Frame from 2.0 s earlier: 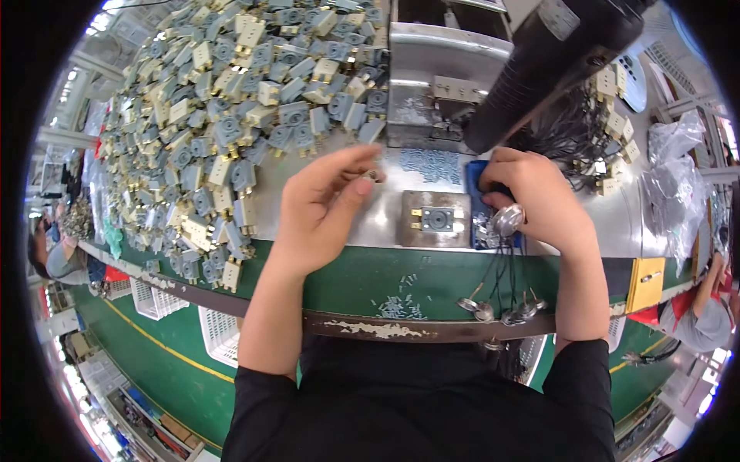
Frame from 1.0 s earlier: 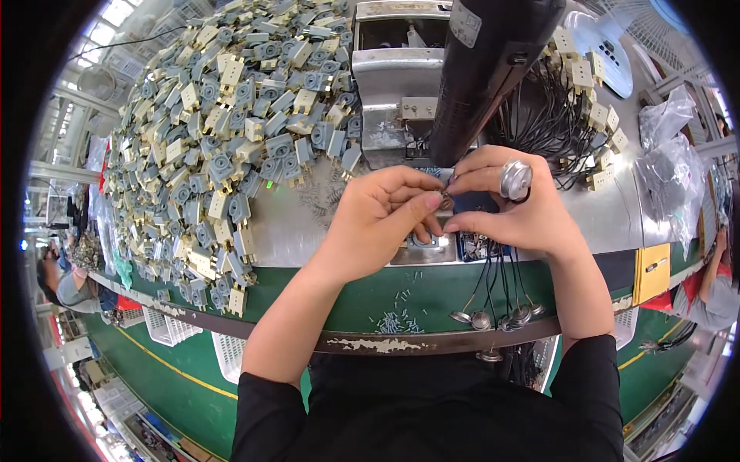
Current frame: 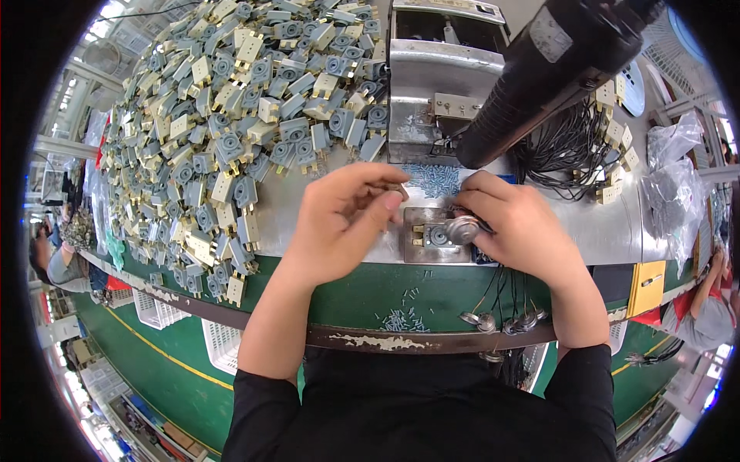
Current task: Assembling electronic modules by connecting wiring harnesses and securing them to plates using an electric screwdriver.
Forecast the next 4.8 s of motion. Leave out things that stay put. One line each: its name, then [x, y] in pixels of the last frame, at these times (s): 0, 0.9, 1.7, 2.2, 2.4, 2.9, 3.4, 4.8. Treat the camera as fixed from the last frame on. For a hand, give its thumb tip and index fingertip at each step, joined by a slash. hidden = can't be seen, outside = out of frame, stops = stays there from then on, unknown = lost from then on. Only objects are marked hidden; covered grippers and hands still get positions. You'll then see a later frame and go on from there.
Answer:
round metal cap with black wire: [462, 230] [526, 195] [440, 210] [433, 220] [435, 232] [439, 237] stops
small metal coil spring: [398, 192] [432, 236] hidden hidden hidden hidden hidden hidden
left hand: [394, 199]/[401, 175] [434, 244]/[438, 227] [435, 258]/[409, 240] [437, 238]/[436, 201] [434, 251]/[435, 215] [443, 253]/[444, 224] [440, 256]/[443, 229] [446, 251]/[449, 226]
right hand: [479, 229]/[462, 204] [537, 227]/[531, 214] [477, 225]/[470, 208] [474, 231]/[464, 213] [481, 236]/[464, 221] [485, 240]/[470, 231] [479, 236]/[473, 231] [474, 228]/[474, 220]

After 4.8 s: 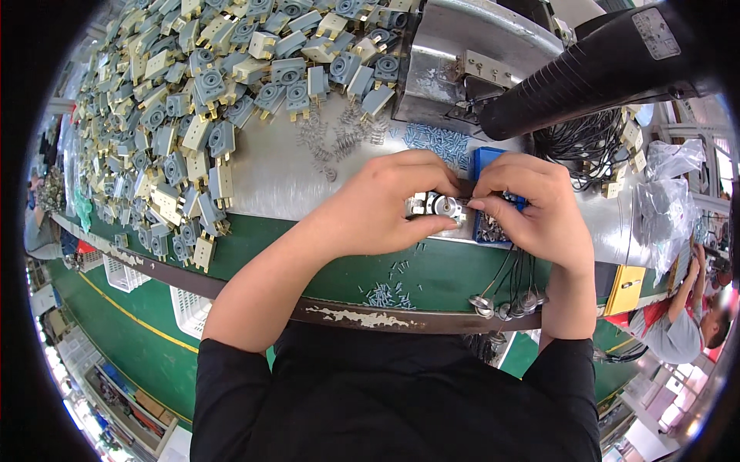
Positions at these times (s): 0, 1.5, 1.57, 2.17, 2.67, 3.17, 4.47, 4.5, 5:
black electric screwdriver: [601, 72] [601, 72] [601, 72] [625, 52] [613, 42] [614, 47] [622, 122] [621, 121] [616, 108]
left hand: [446, 225]/[452, 197] [454, 225]/[467, 198] [443, 225]/[455, 197] stops
right hand: [480, 204]/[482, 195] [714, 207]/[706, 92] [698, 166]/[651, 52] unknown

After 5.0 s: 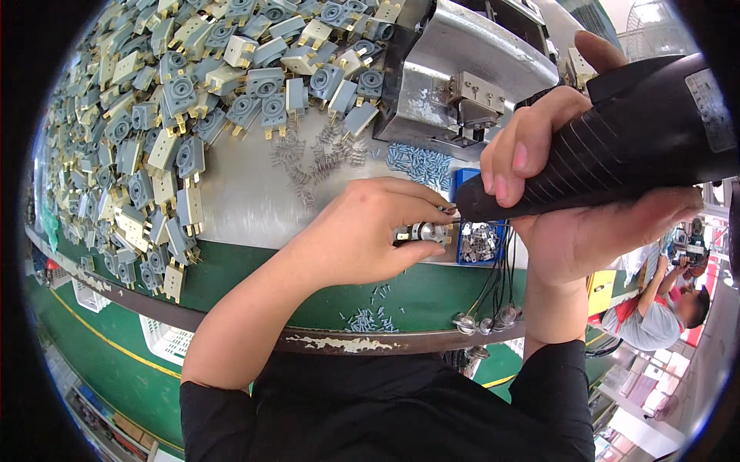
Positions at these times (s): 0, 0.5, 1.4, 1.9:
black electric screwdriver: [613, 144] [619, 147] [594, 231] [587, 253]
right hand: [713, 228]/[536, 32] [722, 223]/[547, 26] [673, 358]/[598, 85] [626, 372]/[596, 193]

